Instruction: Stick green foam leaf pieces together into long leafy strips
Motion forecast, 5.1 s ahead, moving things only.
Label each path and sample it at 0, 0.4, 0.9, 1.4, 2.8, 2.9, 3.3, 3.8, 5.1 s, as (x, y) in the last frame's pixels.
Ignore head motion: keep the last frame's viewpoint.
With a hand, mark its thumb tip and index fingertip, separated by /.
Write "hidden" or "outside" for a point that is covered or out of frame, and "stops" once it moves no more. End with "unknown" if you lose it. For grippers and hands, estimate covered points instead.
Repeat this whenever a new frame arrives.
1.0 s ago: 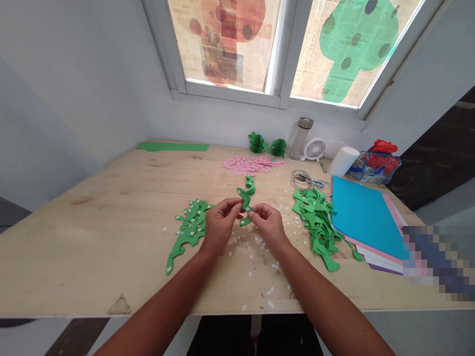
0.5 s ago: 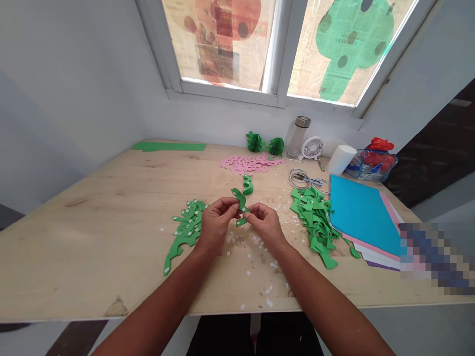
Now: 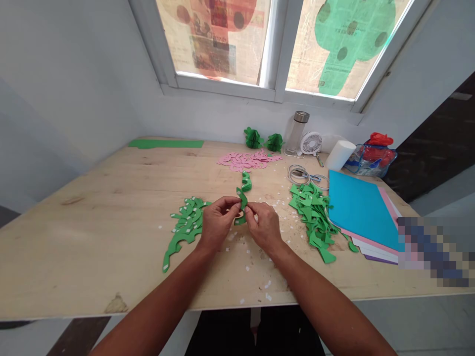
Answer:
stack of wavy green foam leaf pieces: (243, 206) (245, 207) (246, 208) (248, 211) (251, 212) (251, 212) (248, 213) (246, 207) (245, 208)
left hand: (243, 206)/(242, 204) (245, 207)/(245, 206) (247, 208)/(245, 206) (250, 211)/(249, 210) (252, 219)/(252, 205) (249, 213)/(249, 207) (243, 207)/(245, 205) stops
right hand: (247, 210)/(242, 215) (248, 211)/(246, 218) (250, 206)/(245, 215) (249, 203)/(246, 205) (253, 201)/(252, 202) (252, 201)/(251, 203) (250, 205)/(247, 208) (249, 208)/(246, 211) (247, 209)/(245, 213)

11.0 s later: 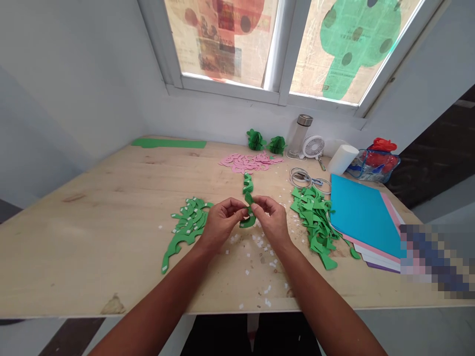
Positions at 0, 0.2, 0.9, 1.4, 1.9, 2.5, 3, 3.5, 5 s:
right hand: (254, 207)/(251, 201) (259, 205)/(256, 196) (254, 214)/(245, 212) (257, 209)/(253, 209) (254, 209)/(249, 208) (252, 209)/(251, 213) (253, 209)/(255, 205) stops

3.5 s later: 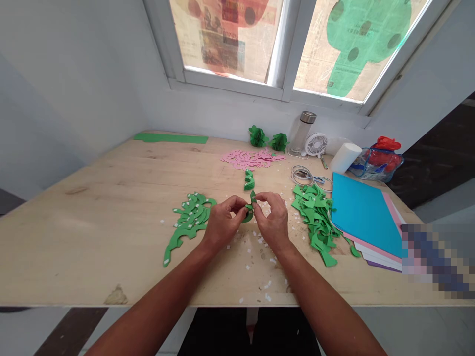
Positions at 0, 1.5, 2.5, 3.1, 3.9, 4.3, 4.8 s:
left hand: (247, 210)/(248, 210) (249, 210)/(254, 201) (248, 210)/(254, 199) (249, 209)/(253, 198) (248, 209)/(253, 198) (249, 209)/(253, 199) (247, 207)/(248, 197)
right hand: (257, 204)/(255, 201) (258, 201)/(256, 200) (260, 201)/(254, 198) (260, 201)/(255, 197) (258, 202)/(256, 203) (259, 201)/(256, 205) (267, 200)/(262, 200)

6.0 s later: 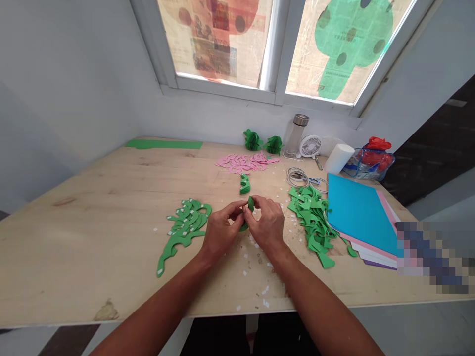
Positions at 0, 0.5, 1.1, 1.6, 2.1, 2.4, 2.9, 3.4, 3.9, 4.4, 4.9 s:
stack of wavy green foam leaf pieces: (249, 210) (247, 212) (247, 214) (248, 216) (250, 217) (251, 218) (251, 220) (250, 220) (246, 215) stops
left hand: (245, 215)/(248, 204) (245, 215)/(249, 204) (245, 215)/(248, 205) (248, 216)/(250, 206) (249, 219)/(252, 208) (248, 219)/(253, 209) (248, 221)/(253, 212) (249, 220)/(252, 210) (247, 212)/(244, 206) (246, 212)/(245, 208) (246, 212)/(246, 214)
right hand: (247, 208)/(250, 200) (250, 207)/(249, 201) (250, 206)/(249, 202) (249, 206)/(251, 202) (253, 210)/(254, 205) (254, 210)/(253, 205) (256, 208)/(251, 205) (254, 204)/(251, 204) (254, 201)/(248, 202) (247, 207)/(249, 209) (248, 207)/(250, 209)

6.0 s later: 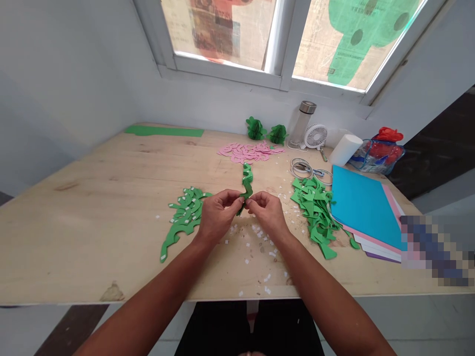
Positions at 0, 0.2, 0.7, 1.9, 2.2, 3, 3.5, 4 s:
stack of wavy green foam leaf pieces: (246, 198) (246, 198) (246, 199) (241, 195) (241, 196) (243, 194) (240, 197) (236, 204)
left hand: (245, 201)/(245, 199) (245, 201)/(245, 200) (246, 200)/(245, 200) (241, 195)/(237, 195) (242, 195)/(239, 196) (241, 195)/(240, 197) (239, 199)/(235, 202) (235, 206)/(230, 214)
right hand: (247, 202)/(248, 205) (248, 203)/(248, 204) (248, 204)/(248, 204) (244, 203)/(244, 202) (243, 203)/(246, 203) (248, 197)/(247, 202) (249, 198)/(246, 204) (247, 209)/(243, 214)

